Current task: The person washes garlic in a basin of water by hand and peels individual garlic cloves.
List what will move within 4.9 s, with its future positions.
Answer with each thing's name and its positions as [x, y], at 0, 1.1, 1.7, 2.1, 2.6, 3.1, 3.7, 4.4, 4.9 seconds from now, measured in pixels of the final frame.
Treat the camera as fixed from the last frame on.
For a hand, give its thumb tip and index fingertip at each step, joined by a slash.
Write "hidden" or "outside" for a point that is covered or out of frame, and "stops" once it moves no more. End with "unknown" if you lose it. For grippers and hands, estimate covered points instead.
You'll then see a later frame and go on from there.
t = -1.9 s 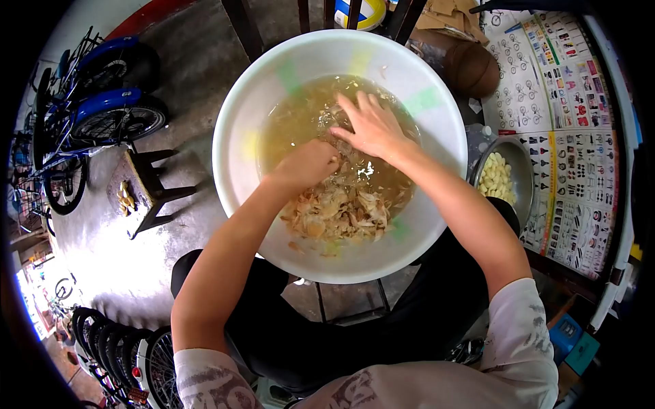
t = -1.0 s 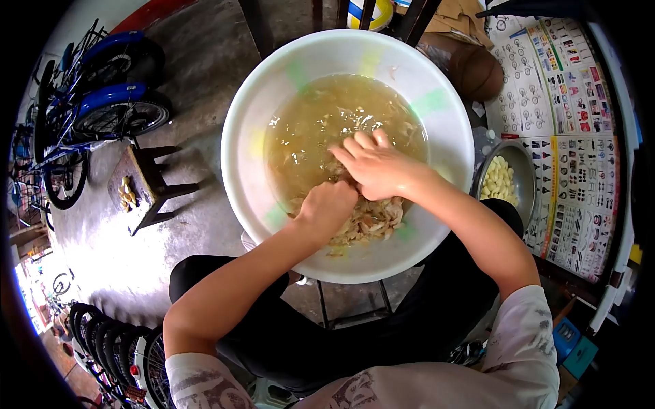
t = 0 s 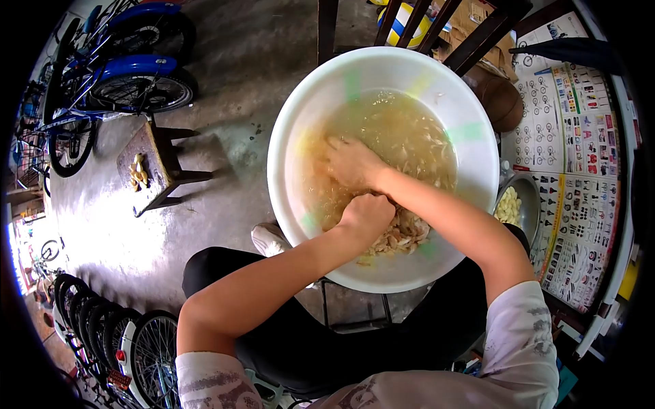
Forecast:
right hand: [328, 175]/[313, 154] [384, 199]/[339, 188] [324, 187]/[320, 179] [328, 173]/[313, 159] [401, 186]/[382, 124] [393, 153]/[378, 112] [319, 175]/[311, 150] [393, 174]/[423, 110] [331, 160]/[325, 132]

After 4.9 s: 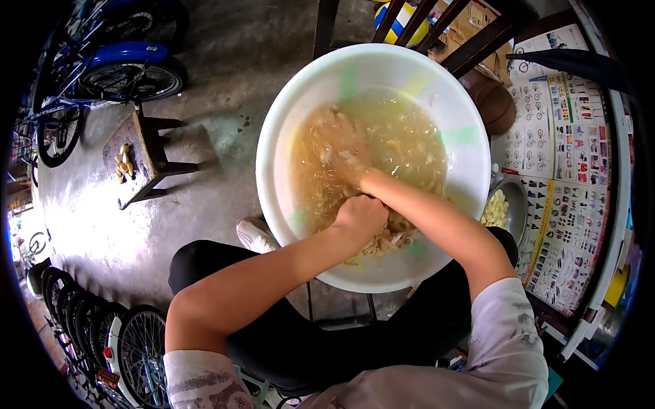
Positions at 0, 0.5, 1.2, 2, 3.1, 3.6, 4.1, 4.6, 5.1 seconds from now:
right hand: [321, 155]/[316, 127] [360, 162]/[365, 128] [327, 147]/[376, 95] [416, 186]/[405, 130] [319, 186]/[309, 180] [323, 189]/[321, 186] [396, 148]/[397, 118] [395, 132]/[407, 112] [405, 177]/[409, 159]

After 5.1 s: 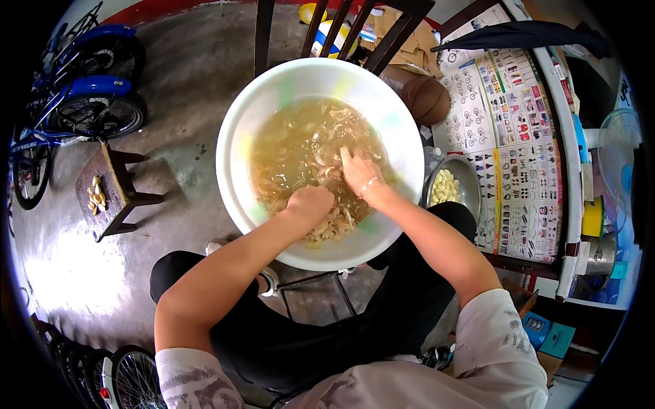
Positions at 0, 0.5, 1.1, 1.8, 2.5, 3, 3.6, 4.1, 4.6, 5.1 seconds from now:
handful of garlic cloves: hidden hidden [302, 136] [311, 150] [295, 138] [291, 130] [282, 121] [292, 120] [293, 120] [291, 105]
left hand: [318, 207]/[316, 207] [319, 207]/[314, 207] [323, 128]/[322, 140] [327, 148]/[326, 141] [307, 138]/[307, 150] [298, 121]/[305, 129] [295, 119]/[298, 132] [299, 122]/[302, 133] [303, 121]/[306, 134] [291, 106]/[300, 108]
right hand: [348, 170]/[348, 154] [362, 161]/[356, 151] [351, 138]/[335, 139] [344, 134]/[331, 136] [340, 164]/[331, 156] [335, 146]/[323, 144] [313, 118]/[308, 114] [337, 127]/[334, 119] [341, 140]/[331, 128] [347, 145]/[337, 134]

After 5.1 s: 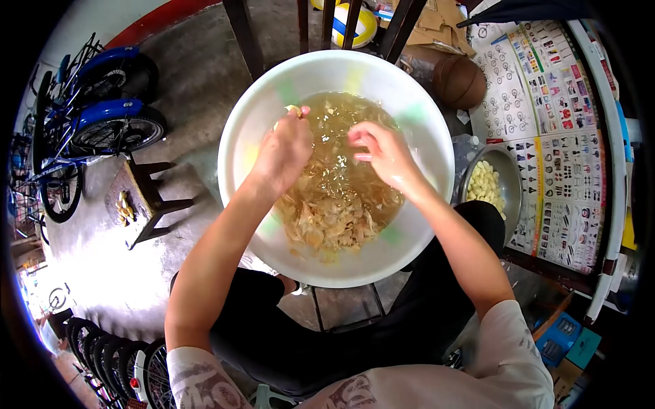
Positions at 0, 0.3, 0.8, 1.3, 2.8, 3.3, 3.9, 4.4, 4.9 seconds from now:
handful of garlic cloves: [293, 110] [304, 124] [312, 130] [294, 133] [296, 139] [297, 143] [305, 140] [288, 141] [125, 196]
left hand: [292, 111]/[303, 112] [304, 113]/[317, 115] [318, 122]/[330, 128] [296, 121]/[308, 122] [293, 121]/[306, 115] [294, 125]/[304, 122] [306, 124]/[318, 111] [290, 115]/[302, 130] [128, 195]/[125, 199]
right hand: [363, 147]/[350, 135] [316, 146]/[325, 140] [332, 137]/[327, 139] [314, 173]/[336, 164] [331, 145]/[347, 150] [318, 183]/[319, 187] [358, 152]/[349, 146] [348, 146]/[342, 146] [339, 145]/[329, 140]

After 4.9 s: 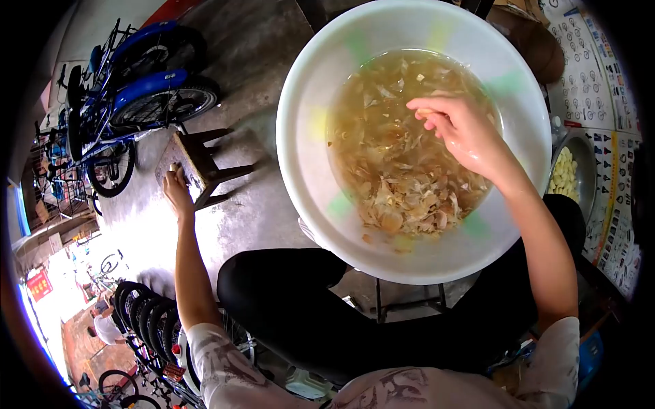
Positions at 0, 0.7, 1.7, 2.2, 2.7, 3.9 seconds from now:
single garlic clove: [424, 111] [429, 118] [427, 133] [425, 127] [418, 126] [429, 139]
left hand: [179, 168]/[175, 171] [172, 186]/[167, 174] [430, 145]/[433, 122] [423, 136]/[414, 104] [398, 121]/[407, 118] [426, 155]/[423, 140]
right hand: [428, 113]/[416, 106] [434, 121]/[424, 114] [443, 125]/[428, 121] [444, 130]/[439, 118] [441, 134]/[430, 129] [444, 143]/[448, 137]

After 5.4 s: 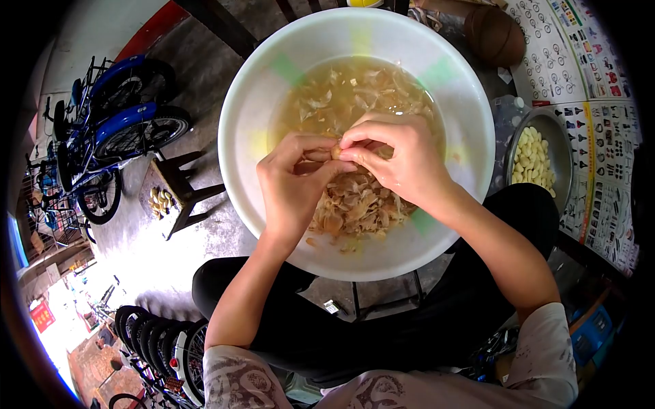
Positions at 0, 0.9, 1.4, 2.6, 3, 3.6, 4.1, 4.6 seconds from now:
single garlic clove: [338, 152] [323, 134] [334, 138] [318, 133] [332, 139] [332, 138] [317, 130] [326, 139]
left hand: [345, 162]/[334, 145] [318, 139]/[321, 124] [330, 144]/[331, 128] [312, 136]/[308, 119] [322, 145]/[313, 119] [328, 147]/[317, 126] [309, 137]/[309, 120] [314, 138]/[316, 133]
right hand: [349, 149]/[348, 143] [351, 151]/[358, 145] [344, 130]/[344, 123] [353, 135]/[350, 128] [346, 133]/[344, 119] [349, 127]/[344, 114] [334, 142]/[333, 122] [345, 137]/[350, 135]

